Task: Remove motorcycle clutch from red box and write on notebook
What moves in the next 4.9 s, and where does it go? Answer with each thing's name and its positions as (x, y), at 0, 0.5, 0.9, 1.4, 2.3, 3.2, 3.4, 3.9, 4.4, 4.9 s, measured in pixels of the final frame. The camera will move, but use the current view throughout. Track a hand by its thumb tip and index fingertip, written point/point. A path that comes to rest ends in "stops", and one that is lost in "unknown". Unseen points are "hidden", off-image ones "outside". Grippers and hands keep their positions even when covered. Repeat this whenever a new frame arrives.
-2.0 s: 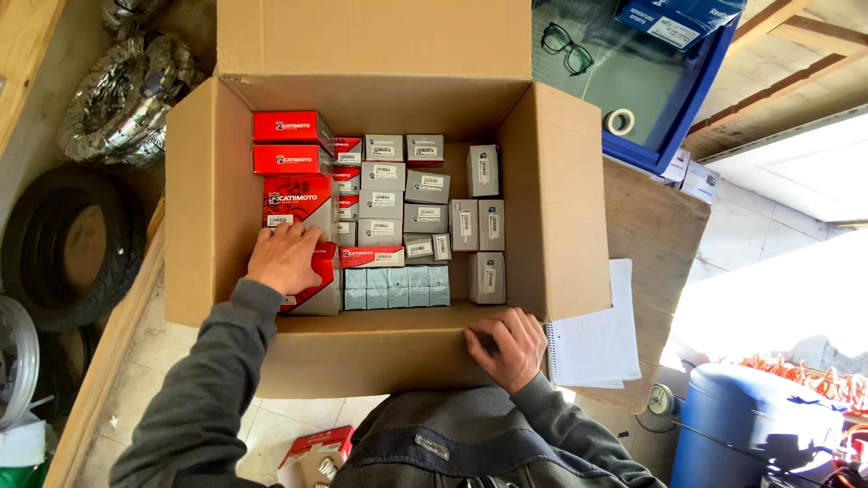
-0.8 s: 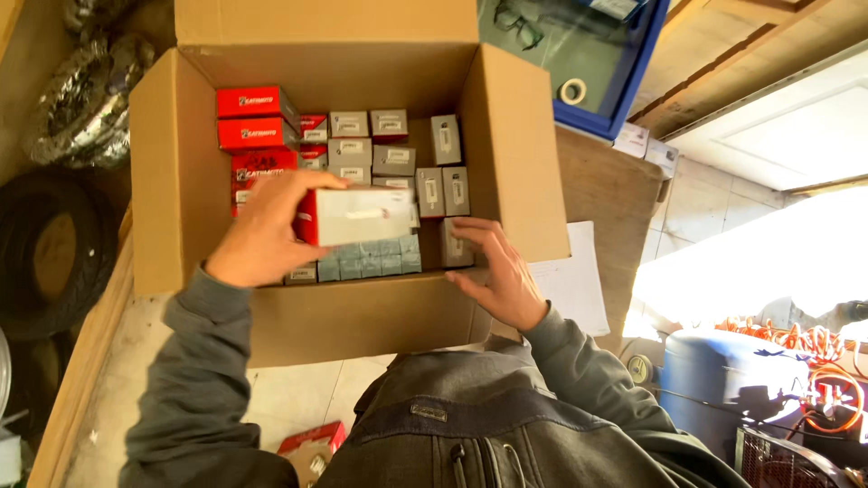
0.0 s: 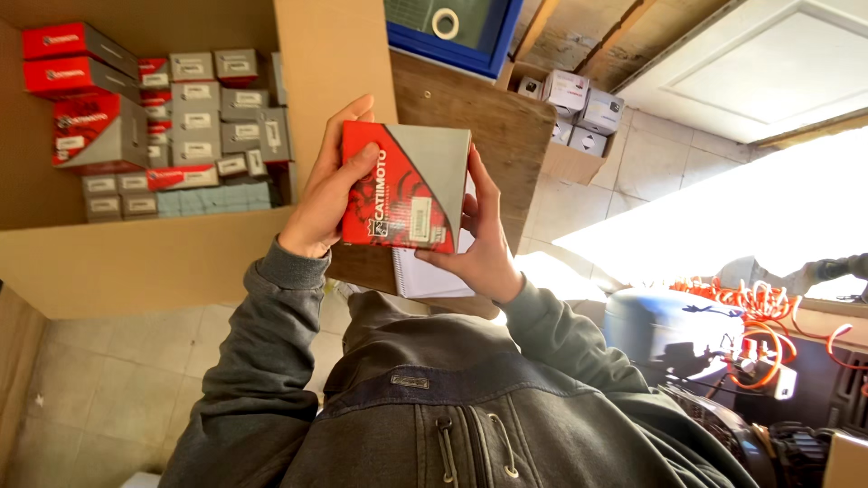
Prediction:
red and grey Catimoto box: (404, 187) (451, 202) (414, 224) (436, 229) (439, 230) (461, 233) (462, 239) (448, 248) (449, 268) (453, 259)
metal motorcycle clutch: hidden hidden hidden hidden (443, 239) (458, 244) (460, 252) (452, 252) (448, 265) (455, 251)
bubble wrap bag: hidden hidden hidden hidden (443, 239) (458, 244) (460, 252) (452, 252) (448, 265) (455, 251)
left hand: (379, 146)/(367, 100) (435, 234)/(386, 183) (410, 268)/(345, 213) (408, 237)/(382, 212) (399, 230)/(427, 221) (416, 224)/(450, 215) (419, 218)/(452, 213) (427, 237)/(389, 233) (420, 275)/(410, 246) (448, 269)/(441, 260)
right hand: (413, 256)/(477, 152) (480, 244)/(516, 185) (449, 269)/(488, 210) (462, 271)/(500, 212) (489, 255)/(475, 241) (464, 265)/(463, 250) (467, 256)/(501, 189) (485, 245)/(489, 217) (485, 259)/(489, 253) (477, 261)/(498, 233)

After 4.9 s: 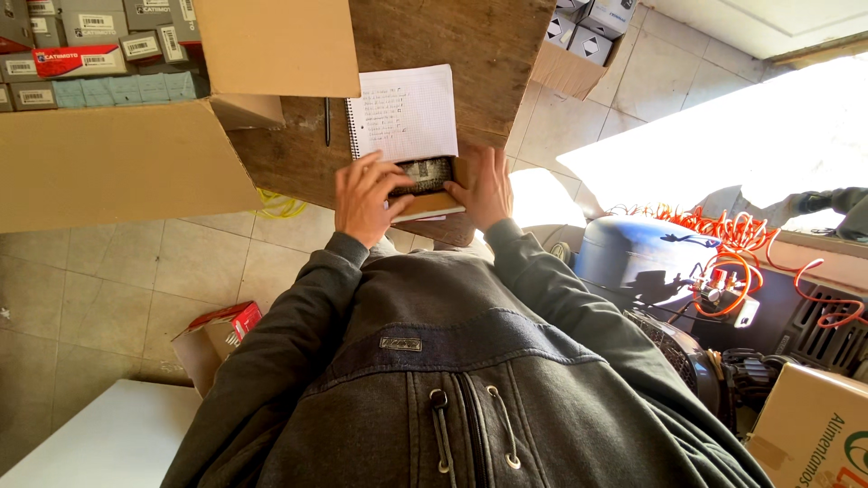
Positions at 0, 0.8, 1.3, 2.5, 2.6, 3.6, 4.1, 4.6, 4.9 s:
red and grey Catimoto box: (422, 183) (414, 187) (419, 195) (419, 205) (422, 203) (421, 195) (420, 195) (405, 192) (402, 183)
metal motorcycle clutch: (425, 174) (410, 178) (413, 199) (427, 200) (427, 200) (428, 190) (428, 186) (403, 181) (400, 172)
bubble wrap bag: (425, 174) (410, 178) (413, 199) hidden hidden (428, 190) (428, 186) (403, 181) (400, 172)
left hand: (415, 194)/(408, 183) (403, 226)/(400, 176) (424, 175)/(386, 119) (419, 246)/(411, 164) (426, 250)/(419, 170) (403, 213)/(415, 163) (398, 210)/(413, 162) (368, 209)/(389, 144) (377, 211)/(382, 149)
right hand: (449, 186)/(474, 154) (419, 195)/(428, 171) (421, 214)/(432, 191) (424, 195)/(437, 196) (421, 193)/(436, 194) (417, 193)/(428, 187) (421, 198)/(432, 179) (423, 200)/(412, 170) (419, 189)/(418, 166)

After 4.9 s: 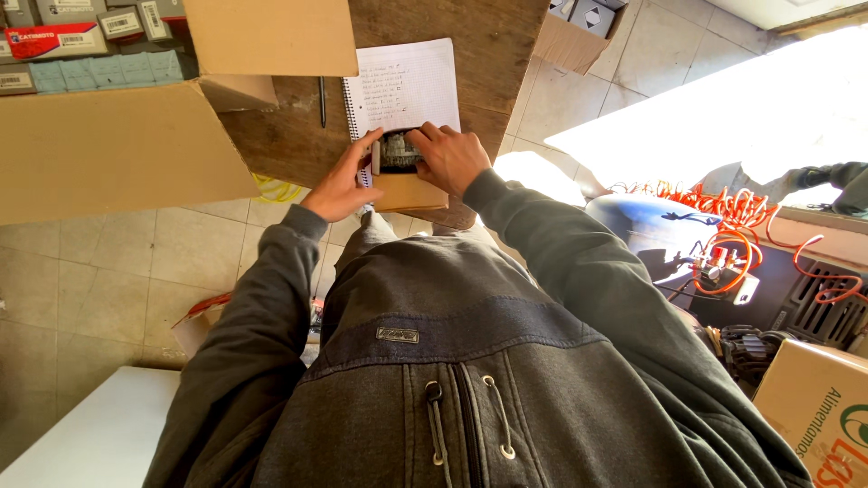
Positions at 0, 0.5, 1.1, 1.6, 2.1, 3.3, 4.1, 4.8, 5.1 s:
red and grey Catimoto box: (403, 163) (398, 160) (401, 169) (402, 172) (389, 174) (392, 168) (400, 172) (374, 150) hidden
metal motorcycle clutch: (400, 150) (392, 149) (398, 153) (412, 143) (410, 133) (401, 139) (415, 132) (426, 129) (417, 135)
bubble wrap bag: (400, 150) (392, 149) (397, 151) (412, 140) (408, 131) (400, 136) (415, 131) (426, 129) (417, 134)
left hand: (378, 192)/(382, 127) (371, 164)/(374, 119) (395, 186)/(376, 123) (375, 172)/(368, 125) (374, 189)/(366, 152) (223, 105)/(181, 43) (381, 160)/(377, 120) (369, 153)/(378, 123) (394, 136)/(377, 95)
right hand: (421, 168)/(419, 144) (418, 164)/(414, 136) (415, 179)/(416, 142) (421, 166)/(441, 135) (417, 160)/(435, 122) (408, 163)/(425, 134) (414, 162)/(426, 104) (444, 141)/(458, 109) (439, 145)/(450, 95)

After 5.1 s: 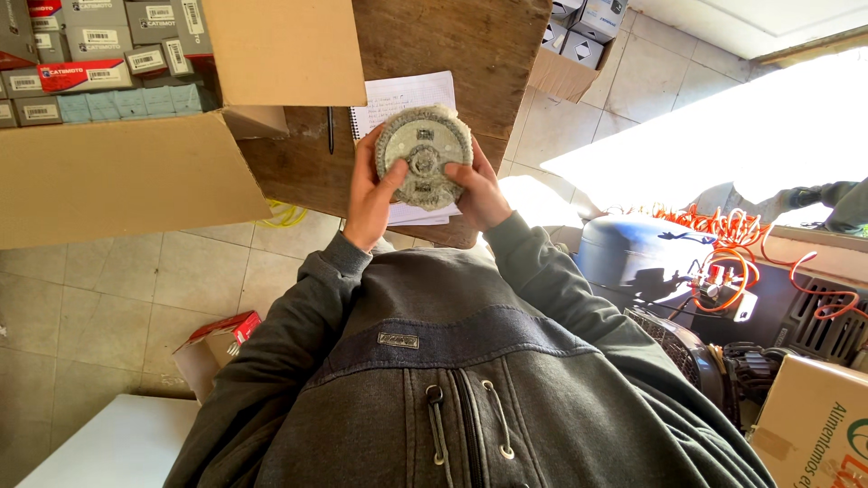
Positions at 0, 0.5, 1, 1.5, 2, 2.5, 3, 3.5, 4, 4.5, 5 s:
metal motorcycle clutch: (423, 160) (411, 166) (434, 159) (410, 158) (414, 169) (404, 190) (400, 176) (400, 185) (404, 192) (420, 176) (438, 157)
bubble wrap bag: (423, 159) (411, 166) (434, 158) (410, 157) (424, 158) (407, 179) (407, 170) (405, 187) (410, 196) (417, 183) (431, 157)
left hand: (404, 161)/(388, 125) (408, 153)/(395, 119) (381, 149)/(397, 127) (383, 148)/(387, 145) (371, 151)/(358, 147) (368, 180)/(376, 176) (366, 165)/(377, 165) (372, 177)/(374, 179) (370, 179)/(378, 185) (374, 165)/(362, 119) (385, 176)/(370, 147)
right hand: (443, 169)/(453, 124) (388, 232)/(430, 123) (492, 145)/(431, 145) (433, 184)/(449, 146) (477, 109)/(486, 112) (440, 192)/(449, 167) (488, 219)/(490, 196) (420, 250)/(418, 226) (427, 199)/(424, 219) (423, 195)/(434, 150) (449, 165)/(486, 144)

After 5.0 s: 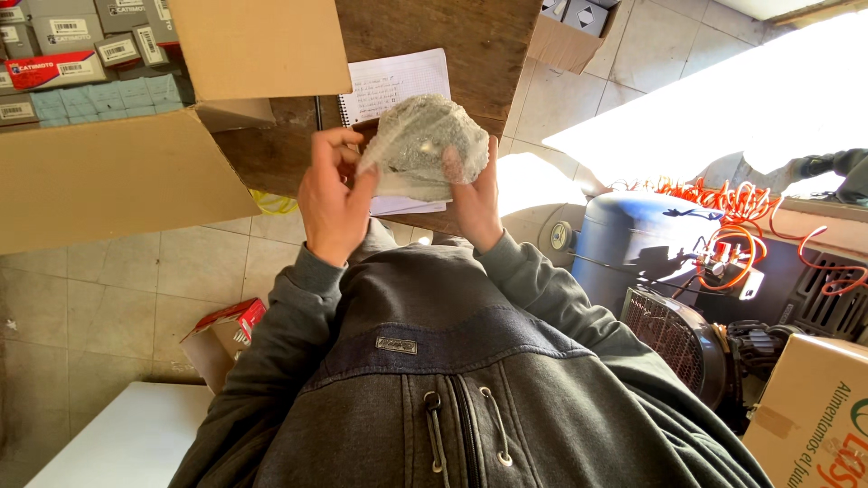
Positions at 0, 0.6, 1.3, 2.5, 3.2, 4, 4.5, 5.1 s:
metal motorcycle clutch: (430, 146) (431, 179) (411, 179) (420, 160) (405, 184) (415, 166) (396, 152) (390, 154)
bubble wrap bag: (422, 148) (417, 180) (410, 180) (415, 165) (400, 179) (399, 179) (388, 166) (395, 174)
left hand: (373, 170)/(356, 140) (340, 129)/(349, 125) (391, 154)/(389, 128) (365, 176)/(357, 154) (373, 130)/(374, 127) (360, 162)/(357, 122) (392, 185)/(376, 139) (372, 176)/(337, 137)
right hand: (442, 155)/(480, 130) (453, 175)/(475, 136) (442, 150)/(436, 133) (447, 157)/(460, 134) (421, 186)/(441, 155) (446, 160)/(461, 144) (447, 149)/(453, 139) (475, 156)/(481, 164)

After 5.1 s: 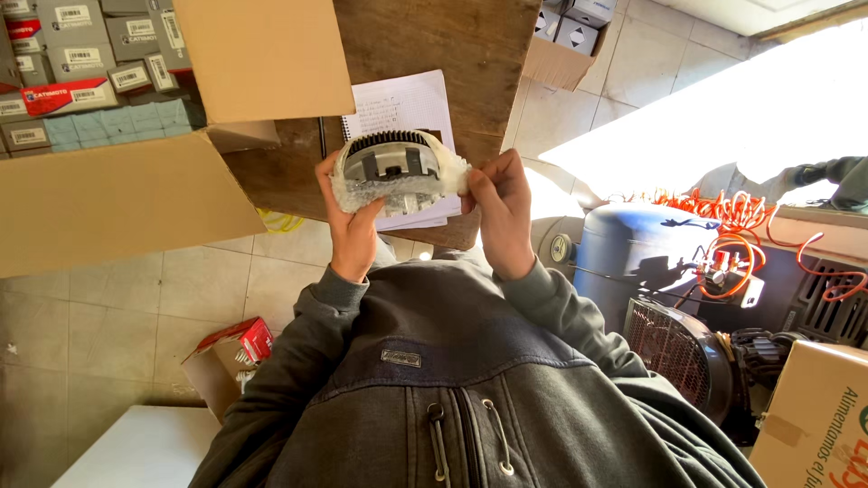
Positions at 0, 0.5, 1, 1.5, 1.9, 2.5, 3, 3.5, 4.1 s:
metal motorcycle clutch: (392, 171) (387, 176) (400, 190) (437, 178) (438, 182) (429, 193) (442, 193) (436, 197) (435, 202)
bubble wrap bag: (397, 190) (392, 197) (374, 184) (417, 155) (426, 153) (402, 178) (418, 181) (412, 207) (416, 212)
left hand: (375, 192)/(341, 156) (374, 196)/(346, 158) (358, 185)/(357, 146) (416, 177)/(378, 146) (407, 158)/(400, 165) (409, 179)/(398, 148) (405, 169)/(389, 174) (391, 181)/(378, 185) (399, 182)/(384, 180)
right hand: (475, 171)/(481, 179) (440, 174)/(453, 194) (432, 211)/(434, 160) (438, 197)/(466, 176) (441, 197)/(468, 177) (442, 199)/(466, 178) (451, 200)/(475, 174) (455, 200)/(480, 184) (451, 207)/(475, 191)

